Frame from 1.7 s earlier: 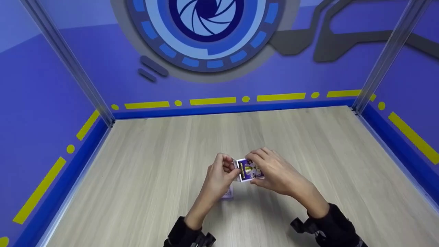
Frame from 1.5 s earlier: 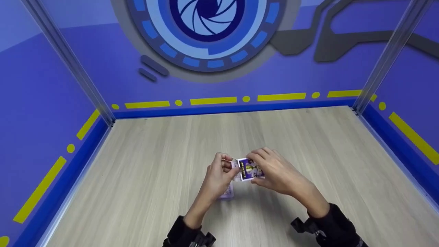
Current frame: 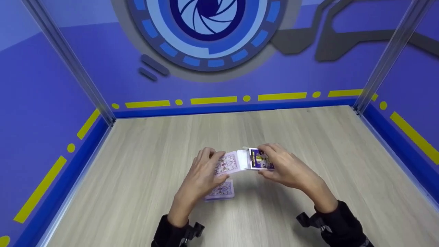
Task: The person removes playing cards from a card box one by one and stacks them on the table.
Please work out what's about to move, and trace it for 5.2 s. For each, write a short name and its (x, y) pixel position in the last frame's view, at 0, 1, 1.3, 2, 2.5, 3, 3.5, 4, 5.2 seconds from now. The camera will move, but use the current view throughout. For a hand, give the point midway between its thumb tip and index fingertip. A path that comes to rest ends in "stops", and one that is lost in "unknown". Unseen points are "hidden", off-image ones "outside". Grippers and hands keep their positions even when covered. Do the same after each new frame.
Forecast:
purple playing card box: (262, 159) (272, 152) (272, 152) (272, 152) (272, 152) (272, 152) (271, 152) (254, 164) (254, 165)
pink-backed playing card: (226, 163) (223, 181) (224, 184) (224, 189) stops
left hand: (229, 167) (225, 183) (225, 188) (224, 193) (221, 193) (224, 192) (234, 162) (241, 165) (235, 164)
right hand: (261, 162) (270, 155) (270, 155) (270, 155) (270, 156) (270, 156) (270, 156) (254, 166) (252, 168)

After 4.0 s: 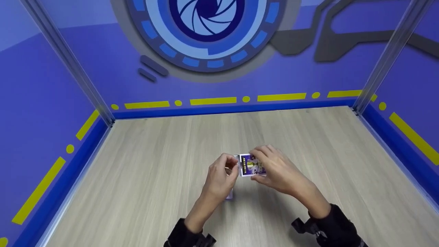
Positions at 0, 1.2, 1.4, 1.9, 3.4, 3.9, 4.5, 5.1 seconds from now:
purple playing card box: (253, 165) (253, 166) (253, 165) (255, 163) (277, 146) stops
pink-backed playing card: hidden (235, 167) (235, 165) (230, 164) (218, 169) (220, 182) (221, 187) (222, 189)
left hand: (240, 166) (235, 165) (230, 159) (230, 162) (221, 171) (222, 186) (221, 191) (221, 194)
right hand: (253, 167) (251, 169) (252, 168) (253, 166) (276, 150) stops

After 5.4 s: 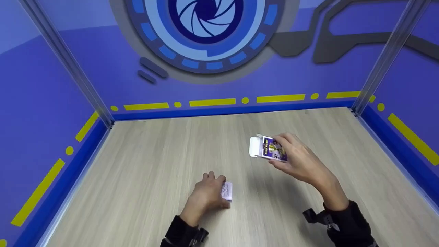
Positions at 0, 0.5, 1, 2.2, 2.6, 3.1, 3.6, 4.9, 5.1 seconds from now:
purple playing card box: (274, 149) (275, 149) (270, 152) (251, 170) (251, 170) (253, 167) (255, 167) (275, 148) (274, 149)
pink-backed playing card: hidden hidden hidden hidden (236, 171) (233, 168) (231, 169) (215, 176) (218, 183)
left hand: (229, 195) (229, 196) (228, 172) (238, 171) (238, 170) (232, 165) (237, 173) (218, 180) (219, 187)
right hand: (273, 154) (273, 154) (269, 156) (251, 173) (251, 173) (253, 171) (254, 170) (274, 153) (273, 153)

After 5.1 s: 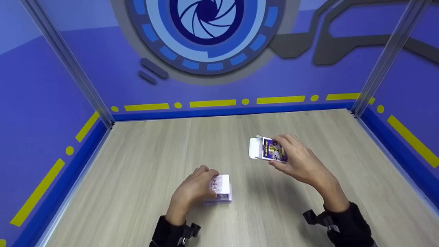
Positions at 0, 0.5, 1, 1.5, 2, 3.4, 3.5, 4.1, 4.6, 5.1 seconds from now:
purple playing card box: (274, 150) (273, 150) (273, 151) (273, 151) (273, 151) (253, 167) stops
pink-backed playing card: (217, 184) (220, 190) (221, 193) stops
left hand: (219, 188) (220, 195) (221, 197) (220, 197) (226, 197) (238, 169) (238, 170) (237, 171) (230, 163) (236, 175)
right hand: (273, 155) (273, 155) (272, 155) (272, 155) (272, 155) (253, 170) stops

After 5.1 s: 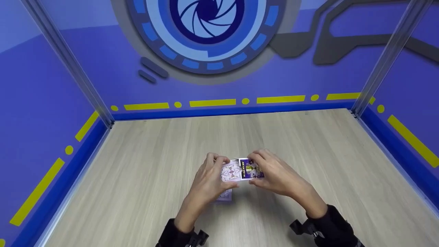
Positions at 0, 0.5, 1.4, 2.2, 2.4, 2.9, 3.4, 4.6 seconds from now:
purple playing card box: (252, 169) (260, 161) (266, 156) (265, 156) (265, 156) (265, 157) (265, 157) (257, 163)
pink-backed playing card: (230, 170) (223, 164) (218, 179) (221, 190) (222, 191) stops
left hand: (236, 175) (226, 167) (220, 182) (223, 193) (224, 195) (223, 196) (222, 196) (239, 167)
right hand: (250, 172) (259, 165) (265, 159) (264, 160) (263, 160) (264, 161) (263, 161) (255, 167)

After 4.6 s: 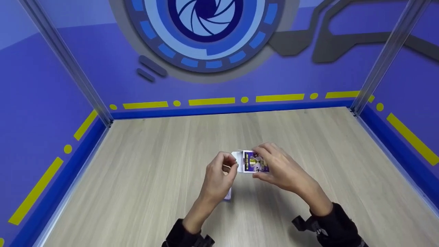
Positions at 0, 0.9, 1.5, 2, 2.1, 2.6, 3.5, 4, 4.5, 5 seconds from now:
purple playing card box: (256, 161) (249, 168) (252, 166) (255, 163) (255, 163) (260, 158) (272, 149) stops
pink-backed playing card: hidden hidden (233, 167) (231, 164) (231, 165) (225, 162) (213, 179) (216, 184) (218, 185) (220, 187)
left hand: (238, 165) (237, 168) (233, 165) (232, 166) (235, 169) (228, 166) (214, 184) (217, 188) (219, 190) (221, 192)
right hand: (254, 166) (248, 172) (250, 170) (253, 166) (253, 167) (259, 162) (270, 154) stops

